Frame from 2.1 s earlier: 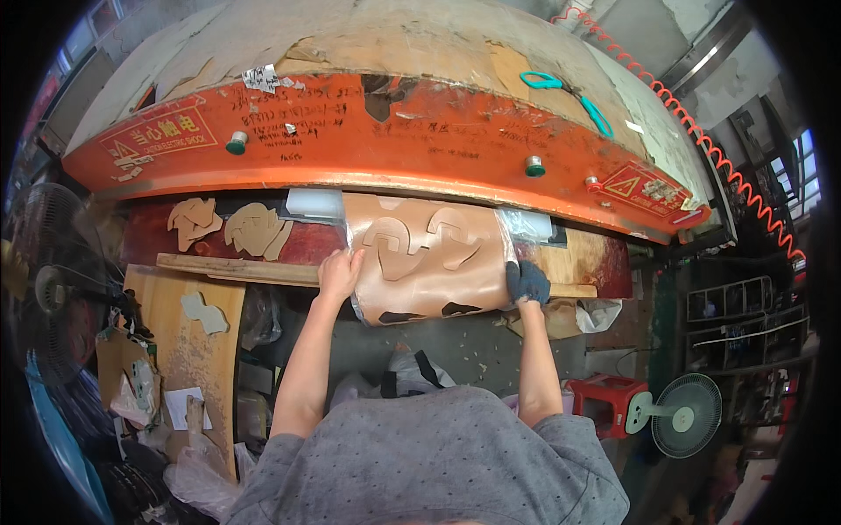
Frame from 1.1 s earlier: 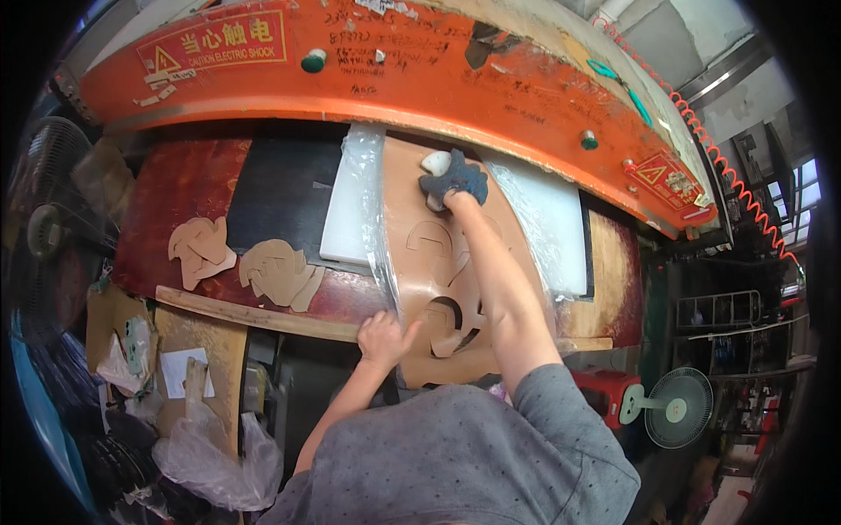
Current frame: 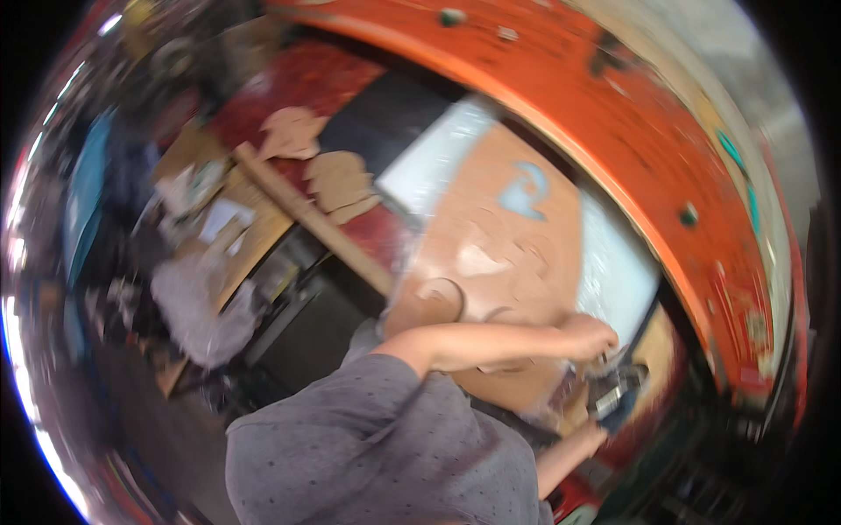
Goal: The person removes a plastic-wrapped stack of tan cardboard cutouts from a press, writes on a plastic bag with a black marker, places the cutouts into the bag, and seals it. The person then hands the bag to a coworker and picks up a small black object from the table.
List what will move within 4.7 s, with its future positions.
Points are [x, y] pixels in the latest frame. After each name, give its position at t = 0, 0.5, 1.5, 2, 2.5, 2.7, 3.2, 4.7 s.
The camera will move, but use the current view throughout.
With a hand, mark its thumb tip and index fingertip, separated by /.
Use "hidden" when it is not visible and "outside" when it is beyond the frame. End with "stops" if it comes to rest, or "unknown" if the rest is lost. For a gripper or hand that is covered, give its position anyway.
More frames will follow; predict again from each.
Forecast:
plastic-wrapped tan sheet stack: [493, 262] [493, 262] [483, 260] [485, 269] [476, 276] [477, 275] [476, 271] [483, 266]
metal cutting die: [612, 390] [630, 386] [623, 402] stops
tan cardboard cutout: [587, 371] [582, 357] [343, 169] [344, 179] [344, 179] [344, 179] [344, 179] hidden
tan cardboard cutout: [436, 302] [436, 302] hidden hidden [405, 326] [406, 326] [292, 283] [353, 173]
tan cardboard cutout: [481, 245] [481, 245] [481, 245] [481, 245] [481, 245] [481, 245] [481, 245] [438, 293]
left hand: [601, 354]/[610, 348] [585, 352]/[595, 344] [361, 199]/[362, 178] [380, 349]/[387, 321] [405, 337]/[407, 327] [402, 338]/[405, 330] [276, 296]/[274, 291] [438, 290]/[448, 277]
right hand: [621, 380]/[630, 365] [646, 389]/[649, 375] [519, 332]/[543, 339] [529, 332]/[547, 335] [531, 325]/[546, 326] [532, 321]/[547, 324] [532, 325]/[543, 327] [522, 324]/[539, 326]

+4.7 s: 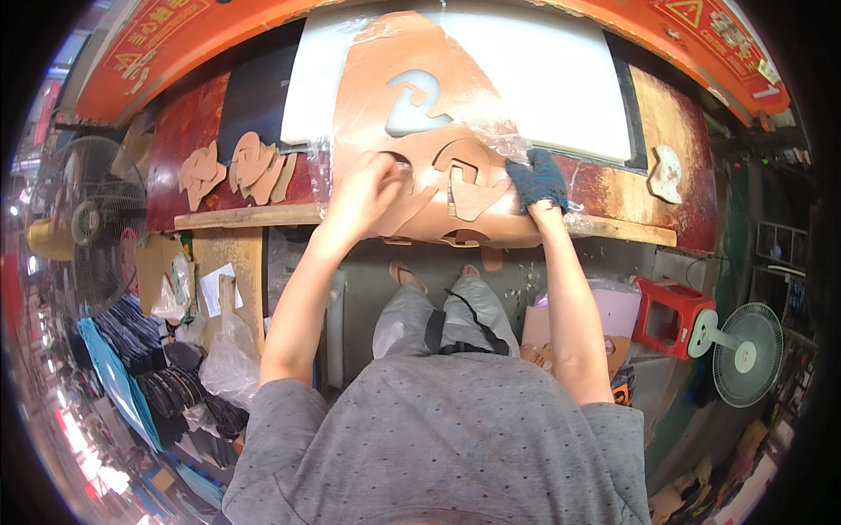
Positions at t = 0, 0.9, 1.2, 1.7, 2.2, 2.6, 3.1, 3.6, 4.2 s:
plastic-wrapped tan sheet stack: [427, 138] [401, 133] [411, 135] [422, 135] [434, 151] [518, 239] [534, 521] hidden hidden
tan cardboard cutout: [398, 190] [452, 182] [463, 187] [268, 170] [261, 157] hidden hidden hidden hidden
tan cardboard cutout: [473, 181] [477, 177] [479, 190] [300, 184] [264, 159] [254, 156] stops
left hand: [395, 187]/[393, 168] [460, 174]/[446, 159] [468, 187]/[457, 164] [283, 204]/[276, 185] [249, 171]/[239, 163] [456, 291]/[468, 273] [617, 512]/[628, 522] [606, 326]/[597, 329] [200, 368]/[211, 372]
right hand: [508, 162]/[528, 154] [512, 161]/[519, 148] [516, 158]/[525, 147] [511, 158]/[529, 146] [532, 202]/[543, 195] [575, 410]/[591, 411] outside [597, 333]/[588, 315] [281, 373]/[264, 394]

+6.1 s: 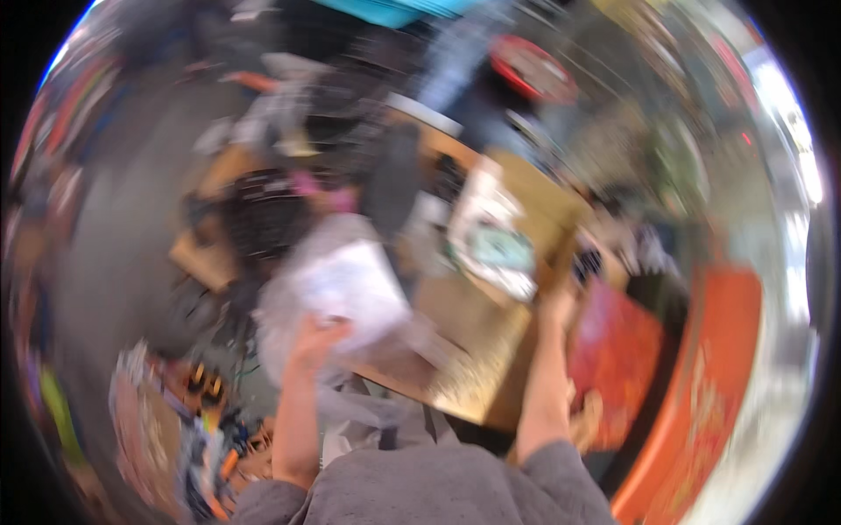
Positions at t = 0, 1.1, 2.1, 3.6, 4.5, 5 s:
white paper slip: [348, 291] [162, 257] [181, 254] [466, 331] [476, 334] [476, 334]
black marker: hidden [249, 221] [209, 289] [511, 380] [495, 395] [468, 346]
left hand: [347, 328]/[342, 316] [147, 270]/[158, 246] [166, 264]/[176, 254] [461, 333]/[453, 323] [431, 340]/[419, 309] [295, 324]/[292, 307]
right hand: [551, 290]/[562, 276] [260, 199]/[266, 205] [202, 282]/[202, 284] [503, 366]/[499, 367] [496, 385]/[494, 373] [455, 331]/[458, 327]

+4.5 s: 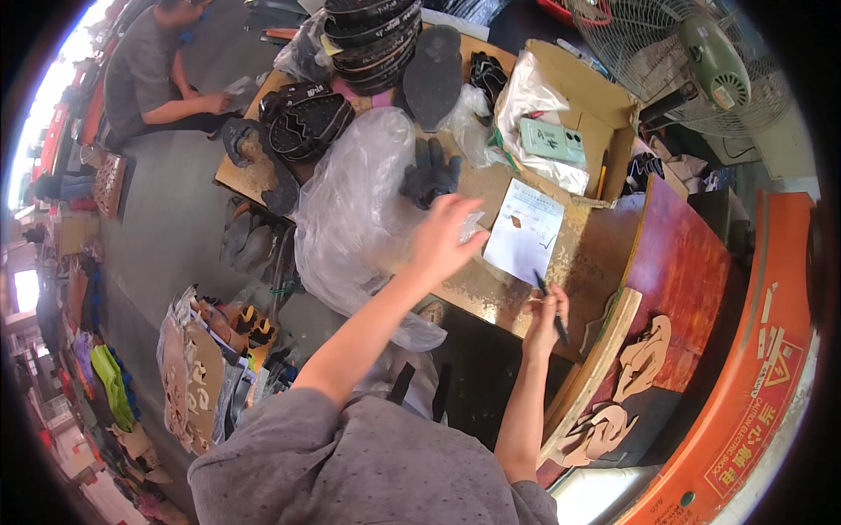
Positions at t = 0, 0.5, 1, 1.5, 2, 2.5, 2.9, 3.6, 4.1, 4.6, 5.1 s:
black marker: [551, 307] [516, 237] [529, 114] [592, 134] [610, 123] [803, 195] [687, 456] outside outside [538, 524] outside
small translucent white plastic bag: [532, 118] [532, 118] [538, 96] [562, 115] [579, 111] [682, 119] [614, 190] outside [555, 510] [593, 489] [578, 500]
left hand: [476, 235]/[461, 200] [333, 233]/[330, 215] [413, 182]/[411, 166] [552, 158]/[547, 142] [570, 164]/[564, 146] [548, 166]/[550, 147] [540, 245]/[559, 214] [593, 505]/[592, 513] [539, 478]/[537, 482] [554, 520]/[563, 517] [567, 514]/[575, 510]
right hand: [551, 294]/[550, 282] [501, 221]/[504, 214] [533, 131]/[535, 113] [572, 119]/[586, 110] [592, 108]/[602, 95] [772, 133]/[779, 143] [686, 167]/[707, 170] outside outside [530, 514]/[553, 520] [523, 520]/outside

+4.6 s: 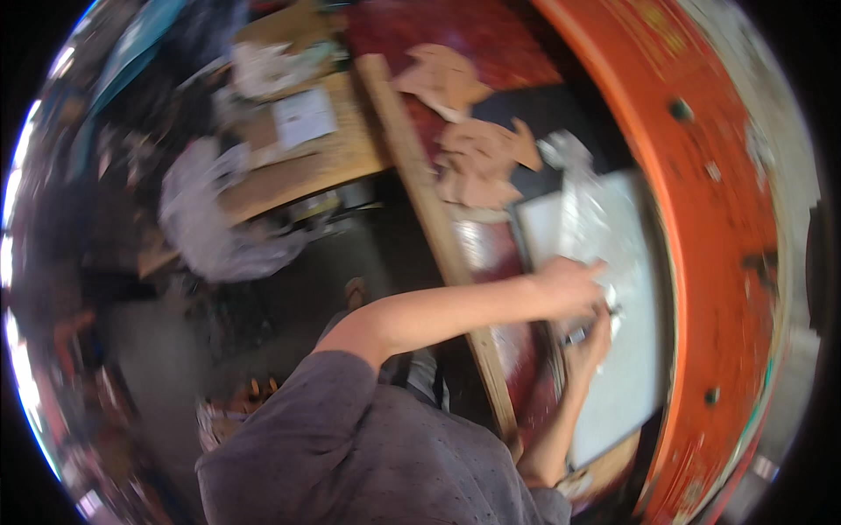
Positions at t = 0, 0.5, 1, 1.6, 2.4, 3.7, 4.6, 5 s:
black marker: [587, 328] [590, 349] [633, 373] [601, 312] [596, 316] [604, 319] [607, 321] [612, 325]
small translucent white plastic bag: [587, 230] [581, 250] [576, 274] [579, 253] stops
left hand: [578, 293]/[587, 283] [564, 261]/[566, 247] [535, 308]/[569, 264] [537, 297]/[566, 242] [534, 300]/[566, 243] [533, 298]/[565, 243] [526, 294]/[561, 240] [528, 292]/[562, 239]
right hand: [565, 324]/[599, 309] [566, 338]/[599, 327] [627, 361]/[643, 349] [589, 293]/[587, 298] [580, 296]/[580, 304] [593, 295]/[591, 305] [601, 298]/[599, 311] [607, 303]/[603, 318]

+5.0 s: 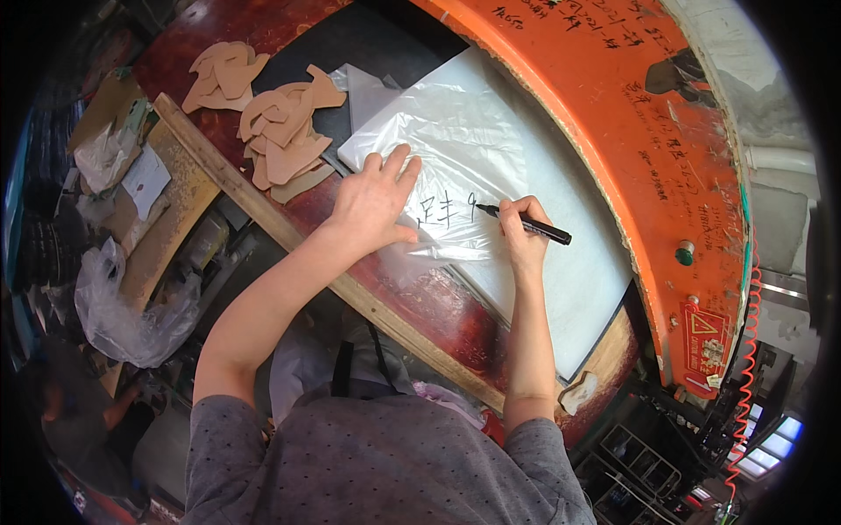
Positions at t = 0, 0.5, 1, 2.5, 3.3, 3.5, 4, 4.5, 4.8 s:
black marker: [526, 223] [537, 220] [545, 225] [568, 256] [568, 236] [586, 235] [587, 246] [556, 257] [542, 251]
small translucent white plastic bag: [440, 171] [440, 171] [441, 171] [439, 188] [453, 178] [473, 180] [490, 176] [442, 188] [436, 187]
left hand: [406, 234]/[414, 160] [405, 234]/[414, 161] [401, 233]/[415, 163] [472, 250]/[479, 189] [485, 246]/[477, 196] [491, 240]/[490, 199] [517, 239]/[510, 201] [477, 257]/[484, 192] [467, 255]/[483, 190]
right hand: [507, 202]/[511, 220] [514, 199]/[517, 216] [522, 202]/[523, 219] [554, 235]/[551, 235] [564, 216]/[559, 221] [592, 219]/[579, 223] [597, 227]/[582, 239] [546, 238]/[542, 246] [523, 226]/[521, 234]

